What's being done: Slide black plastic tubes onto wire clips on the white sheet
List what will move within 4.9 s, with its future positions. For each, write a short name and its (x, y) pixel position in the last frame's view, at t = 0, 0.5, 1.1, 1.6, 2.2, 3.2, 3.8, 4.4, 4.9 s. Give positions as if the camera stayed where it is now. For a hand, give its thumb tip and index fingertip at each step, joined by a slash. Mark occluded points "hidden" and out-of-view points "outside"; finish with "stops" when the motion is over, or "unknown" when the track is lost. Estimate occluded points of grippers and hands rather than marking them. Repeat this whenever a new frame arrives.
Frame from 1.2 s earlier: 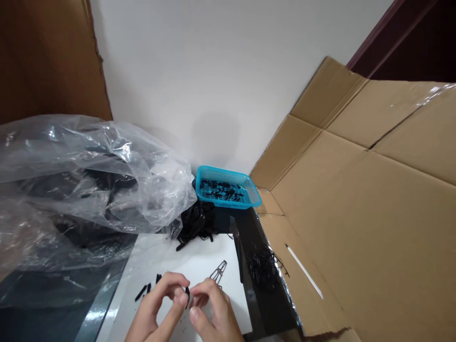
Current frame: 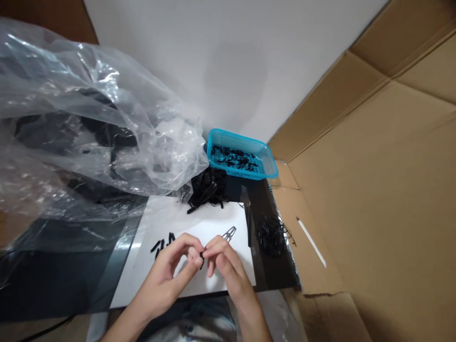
wire clip with black plastic tube: (202, 259) (203, 263) (197, 261) (199, 264) (216, 262) (178, 265) (187, 266) (182, 269) (186, 263)
left hand: (201, 254)/(201, 254) (204, 256)/(202, 260) (200, 255)/(197, 254) (202, 261)/(199, 260) (217, 257)/(214, 261) (172, 259)/(173, 270) (183, 259)/(183, 270) (181, 260)/(179, 270) (182, 270)/(185, 282)
right hand: (218, 257)/(201, 261) (218, 248)/(209, 267) (212, 273)/(194, 257) (217, 271)/(201, 266) (233, 252)/(223, 272) (176, 266)/(183, 269) (184, 271)/(194, 271) (181, 275)/(191, 277) (187, 265)/(198, 276)

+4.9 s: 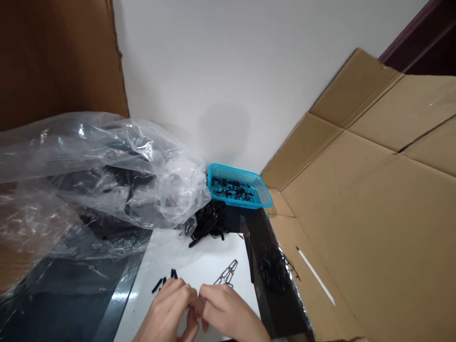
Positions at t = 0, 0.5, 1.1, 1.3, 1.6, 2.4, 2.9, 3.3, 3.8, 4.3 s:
wire clip with black plastic tube: (194, 300) (198, 293) (204, 314) (212, 318) (214, 317) (208, 330) (202, 337) (200, 334) stops
left hand: (191, 308)/(195, 321) (191, 298)/(196, 319) (198, 317)/(183, 326) (196, 308)/(189, 302) (209, 326)/(215, 306) (200, 330)/(205, 325) (196, 335)/(200, 329) (197, 336)/(196, 329) (198, 332)/(197, 333) (196, 330)/(194, 339)
right hand: (194, 304)/(206, 318) (196, 301)/(200, 302) (202, 330)/(211, 329) (210, 331)/(215, 334) (211, 333)/(217, 335) (210, 340)/outside outside (204, 331)/(206, 340) (208, 333)/(206, 338) (211, 328)/outside

